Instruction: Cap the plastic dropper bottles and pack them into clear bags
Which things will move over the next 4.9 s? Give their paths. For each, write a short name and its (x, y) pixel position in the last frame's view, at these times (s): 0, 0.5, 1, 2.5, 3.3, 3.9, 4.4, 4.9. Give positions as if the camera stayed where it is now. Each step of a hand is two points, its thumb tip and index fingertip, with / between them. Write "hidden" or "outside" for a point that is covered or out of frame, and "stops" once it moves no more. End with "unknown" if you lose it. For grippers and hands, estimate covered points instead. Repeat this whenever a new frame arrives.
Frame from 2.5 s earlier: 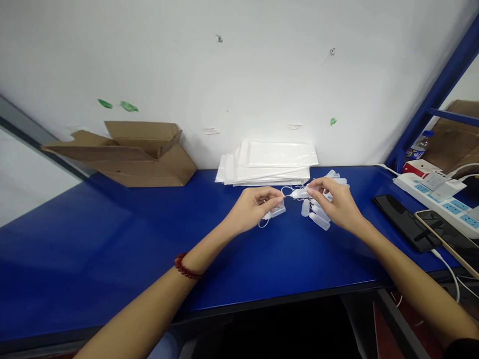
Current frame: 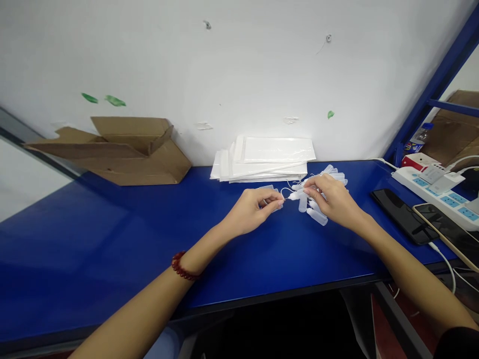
translucent dropper bottle with tethered cap: (299, 194) (298, 196) (298, 197) (295, 197) (295, 193) (270, 185) stops
left hand: (284, 201)/(283, 208) (285, 202)/(284, 209) (285, 204)/(283, 211) (284, 201)/(282, 211) (284, 197)/(280, 205) (256, 188)/(258, 195) (256, 192)/(258, 195) (273, 189)/(277, 193)
right hand: (306, 188)/(304, 193) (304, 190)/(302, 194) (303, 192)/(300, 196) (305, 191)/(300, 193) (303, 188)/(299, 191) (296, 201)/(297, 194) (297, 200)/(300, 200) (302, 186)/(310, 191)

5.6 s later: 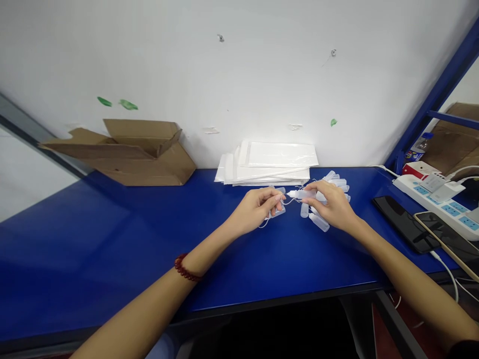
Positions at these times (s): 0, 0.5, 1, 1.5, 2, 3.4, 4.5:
translucent dropper bottle with tethered cap: (300, 194) (300, 196) (300, 196) (300, 199) (301, 198) (299, 198) (277, 193)
left hand: (285, 198)/(284, 206) (285, 198)/(282, 206) (284, 199)/(282, 209) (284, 203)/(284, 213) (286, 199)/(285, 205) (288, 200)/(283, 209) (267, 195)/(264, 202)
right hand: (301, 198)/(303, 194) (300, 200)/(304, 196) (301, 200)/(303, 197) (303, 202)/(302, 198) (303, 199)/(301, 196) (300, 202)/(298, 196) (297, 222)/(291, 215)

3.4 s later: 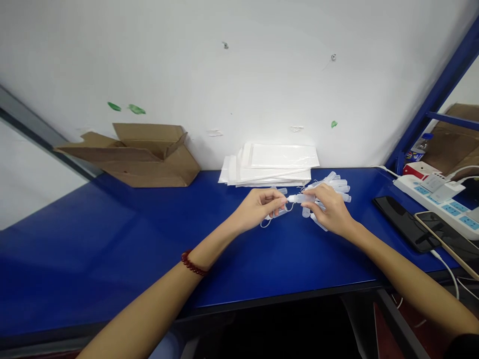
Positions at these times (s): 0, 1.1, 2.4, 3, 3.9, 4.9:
translucent dropper bottle with tethered cap: (300, 198) (279, 194) stops
translucent dropper bottle with tethered cap: hidden (315, 188) (309, 186) (305, 187) (304, 189) (301, 195)
left hand: (290, 200)/(285, 209) (270, 196)/(267, 202) (288, 202)/(288, 199) (286, 192)/(287, 202) (289, 195)/(291, 203) (286, 203)/(286, 211)
right hand: (302, 203)/(300, 197) (298, 222)/(292, 215) (318, 183)/(316, 181) (315, 187)/(313, 184) (314, 187)/(313, 184) (312, 192)/(306, 194)

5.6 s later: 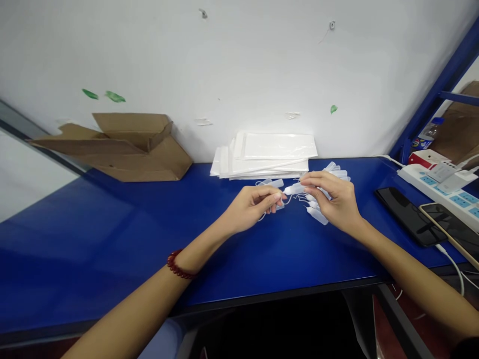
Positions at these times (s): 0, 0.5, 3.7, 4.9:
translucent dropper bottle with tethered cap: (296, 188) (297, 182) (278, 175) (285, 190)
left hand: (285, 196)/(285, 205) (281, 188)/(281, 194) (265, 179)/(265, 192) (274, 195)/(268, 203)
right hand: (309, 185)/(297, 187) (309, 181)/(305, 179) (289, 345)/(277, 327) (303, 197)/(307, 190)

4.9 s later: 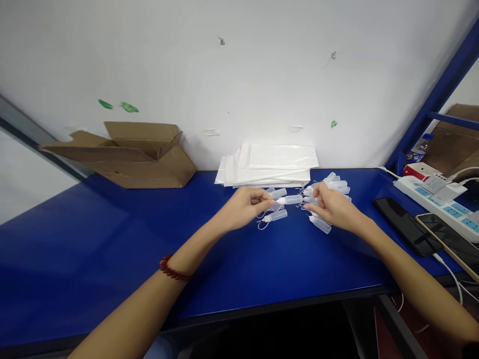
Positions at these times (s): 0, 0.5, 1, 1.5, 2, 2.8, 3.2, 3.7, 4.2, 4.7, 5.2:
translucent dropper bottle with tethered cap: (290, 199) (280, 205) (284, 204) stops
translucent dropper bottle with tethered cap: (321, 224) (316, 226) (310, 214) (311, 214) (312, 213) (311, 217) (310, 219) (313, 216) (313, 213) stops
left hand: (279, 204)/(272, 211) (258, 197)/(257, 207) (285, 206)/(290, 196) (290, 210)/(292, 215) (292, 214)/(294, 219) (294, 218)/(296, 226) (295, 220)/(296, 231) (295, 218)/(302, 222) (295, 213)/(295, 224) (298, 213)/(303, 214) (300, 212)/(303, 214)
right hand: (305, 206)/(309, 199) (316, 234)/(327, 231) (311, 219)/(318, 224) (316, 212)/(325, 223) (317, 212)/(324, 222) (312, 213)/(326, 223) (312, 215)/(325, 224) (313, 211)/(327, 220) (311, 208)/(327, 220) (312, 201)/(330, 216) (312, 199)/(329, 214)

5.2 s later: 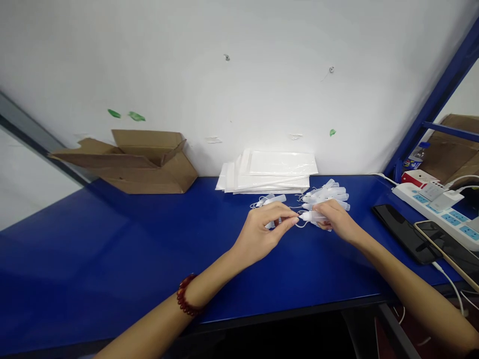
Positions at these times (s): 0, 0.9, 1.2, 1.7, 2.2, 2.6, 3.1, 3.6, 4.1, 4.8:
translucent dropper bottle with tethered cap: (312, 216) (282, 203) stops
translucent dropper bottle with tethered cap: hidden (321, 224) (321, 224) (321, 224) (321, 224) (317, 227) (313, 221) stops
left hand: (298, 219)/(301, 221) (288, 210)/(287, 219) (304, 255)/(318, 259) (295, 266)/(318, 265) unknown
right hand: (310, 206)/(327, 220) (308, 198)/(301, 199) (284, 225)/(288, 241) (286, 225)/(282, 240) (311, 212)/(312, 215) (315, 228)/(314, 225) (309, 223)/(303, 222) (310, 212)/(304, 215) (309, 213)/(313, 211) (307, 216)/(312, 214)

